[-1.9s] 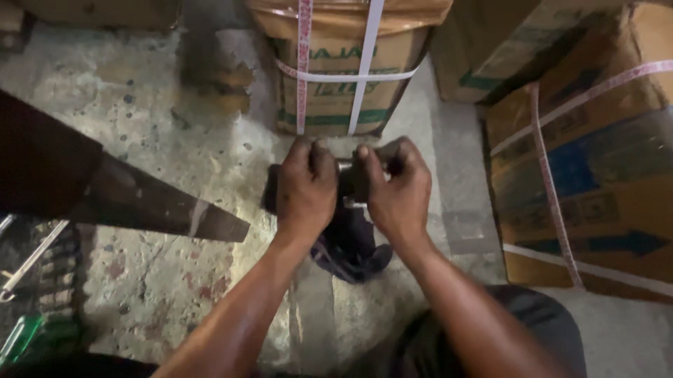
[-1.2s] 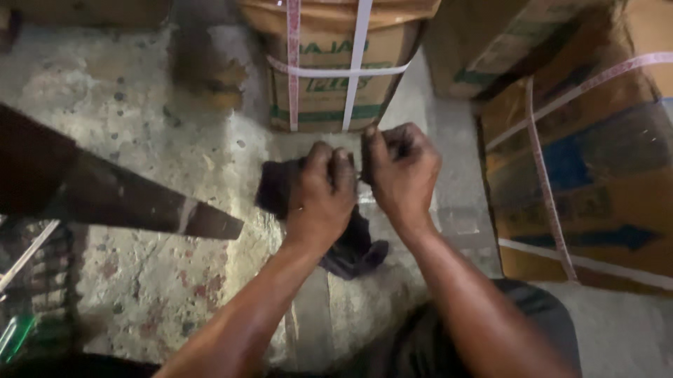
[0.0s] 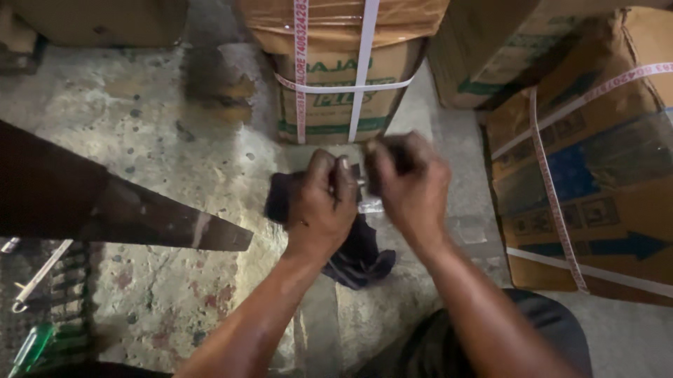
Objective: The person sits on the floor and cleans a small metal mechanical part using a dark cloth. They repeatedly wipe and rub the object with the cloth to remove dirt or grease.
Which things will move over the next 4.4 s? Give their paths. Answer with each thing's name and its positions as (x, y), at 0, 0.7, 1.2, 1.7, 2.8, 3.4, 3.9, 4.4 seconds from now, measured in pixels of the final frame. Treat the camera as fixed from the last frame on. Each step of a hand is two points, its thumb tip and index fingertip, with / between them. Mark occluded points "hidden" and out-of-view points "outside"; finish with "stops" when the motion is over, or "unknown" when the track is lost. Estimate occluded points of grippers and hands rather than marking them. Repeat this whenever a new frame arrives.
small metal piston rod with spring: (357, 182) (341, 175) (344, 179) (342, 175) (347, 175) (325, 161) (339, 163) (344, 165)
flat dark metal blade: (370, 170) hidden hidden hidden (365, 173) (362, 206) (376, 176) (357, 165)
left hand: (346, 161)/(337, 171) (330, 155)/(329, 157) (334, 156)/(330, 162) (332, 155)/(329, 164) (325, 163)/(323, 165) (300, 140)/(309, 156) (332, 171)/(340, 169) (335, 166)/(345, 168)
right hand: (371, 154)/(378, 155) (355, 156)/(364, 160) (360, 156)/(373, 166) (360, 156)/(373, 166) (358, 163)/(371, 172) (363, 217)/(363, 206) (386, 190)/(389, 184) (364, 174)/(361, 158)

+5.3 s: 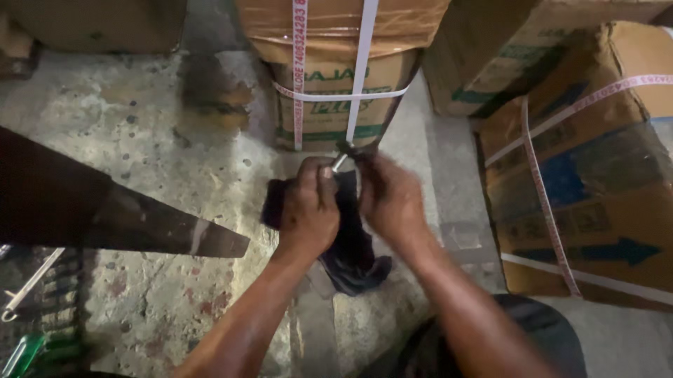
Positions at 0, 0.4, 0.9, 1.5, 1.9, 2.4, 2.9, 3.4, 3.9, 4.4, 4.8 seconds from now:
small metal piston rod with spring: (336, 165) (338, 164) (338, 160) (328, 169) (340, 164) (322, 171) (311, 168) (312, 173) (315, 173) (320, 172) (325, 171)
flat dark metal blade: (357, 154) (353, 154) (348, 155) (347, 160) (347, 188) (346, 172) (335, 161) (323, 175) (313, 189) (341, 166) (328, 184)
left hand: (326, 172)/(329, 169) (327, 164)/(331, 161) (322, 163)/(329, 168) (316, 165)/(322, 175) (319, 168)/(325, 165) (304, 173)/(315, 176) (296, 172)/(307, 179) (291, 173)/(299, 175) (299, 176)/(301, 175) (301, 175)/(305, 172) (303, 167)/(317, 177)
right hand: (363, 190)/(357, 168) (357, 179)/(353, 163) (359, 191)/(352, 167) (348, 183)/(343, 164) (354, 193)/(350, 175) (340, 192)/(340, 180) (339, 194)/(337, 181) (335, 189)/(334, 179) (330, 202)/(333, 194) (338, 191)/(340, 182) (339, 190)/(341, 183)

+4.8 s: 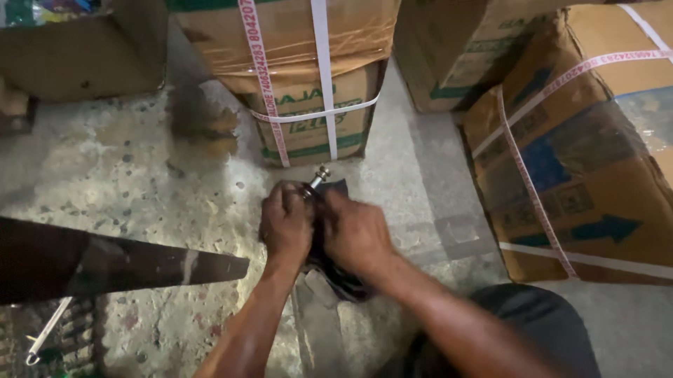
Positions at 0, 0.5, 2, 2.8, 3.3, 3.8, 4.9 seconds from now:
flat dark metal blade: (318, 196) hidden (330, 177) (319, 195) (329, 177) (333, 175) (335, 175)

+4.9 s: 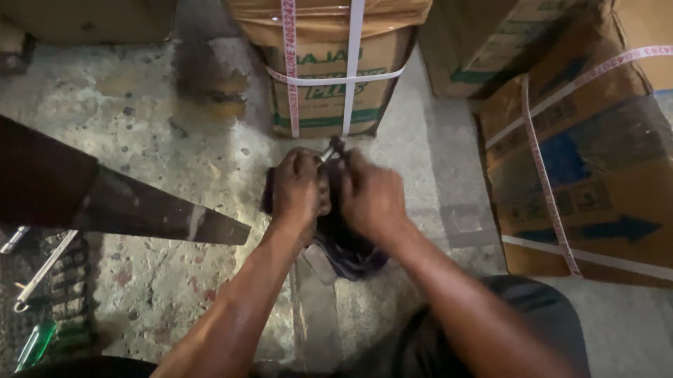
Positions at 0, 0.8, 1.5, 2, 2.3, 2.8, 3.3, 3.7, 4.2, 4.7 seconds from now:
small metal piston rod with spring: (324, 158) (339, 168) (322, 153) (321, 154) (320, 152) (320, 155) (321, 154) (316, 157) (321, 151) (320, 158)
flat dark metal blade: (343, 151) (386, 126) (346, 146) (340, 154) (324, 163) (331, 155) (338, 146) (338, 145) (337, 143) (340, 157)
left hand: (306, 156)/(314, 165) (322, 157)/(333, 176) (307, 152)/(318, 153) (305, 153)/(313, 160) (307, 153)/(313, 156) (307, 159)/(313, 160) (304, 157)/(317, 168) stops
right hand: (340, 171)/(340, 161) (366, 140)/(365, 135) (357, 155)/(357, 157) (342, 166)/(346, 165) (339, 168)/(343, 164) stops

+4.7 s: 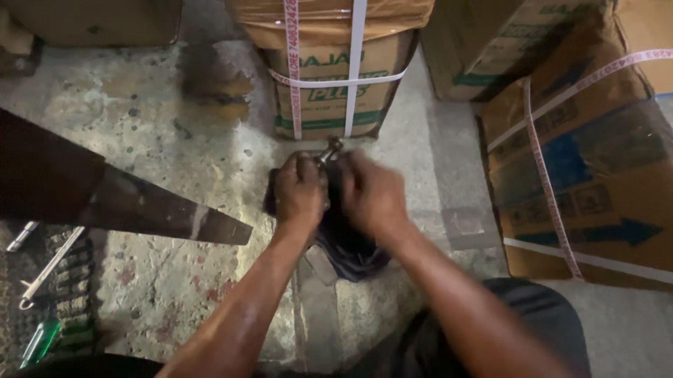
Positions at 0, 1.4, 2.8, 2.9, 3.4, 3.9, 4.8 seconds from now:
flat dark metal blade: (344, 158) hidden (329, 161) (339, 146) (345, 144) (345, 147) (345, 154)
left hand: (304, 157)/(317, 166) (306, 155)/(312, 157) (313, 153)/(315, 153) (316, 157)/(312, 153) (309, 153)/(306, 151) (308, 151)/(310, 154) (316, 155)/(312, 152)

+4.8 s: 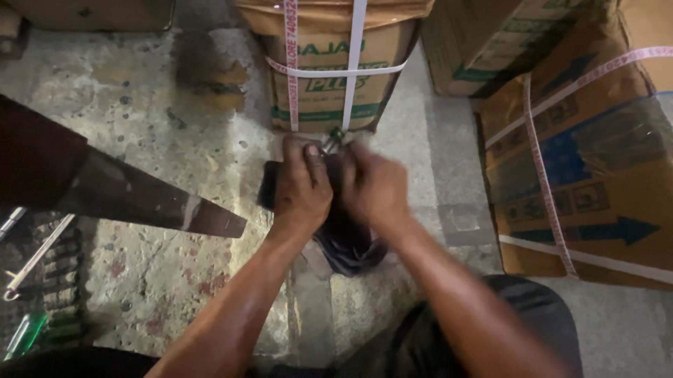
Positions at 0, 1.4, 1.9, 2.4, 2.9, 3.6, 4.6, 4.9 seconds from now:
small metal piston rod with spring: (326, 147) (322, 154) (319, 154) (319, 157) (317, 153) (333, 166) (328, 148) (325, 147)
flat dark metal blade: (343, 148) hidden (325, 160) (332, 149) (339, 139) (358, 138) (335, 163) (344, 156)
left hand: (313, 149)/(309, 146) (302, 149)/(314, 158) (300, 148)/(313, 162) (308, 152)/(316, 166) (301, 150)/(314, 160) (339, 169)/(336, 163) (317, 150)/(319, 157) (318, 151)/(318, 151)
right hand: (341, 154)/(344, 153) (341, 159)/(344, 160) (338, 161)/(341, 158) (340, 161)/(345, 164) (342, 165)/(341, 154) (356, 145)/(346, 138) (350, 172)/(348, 153) (347, 165)/(345, 149)

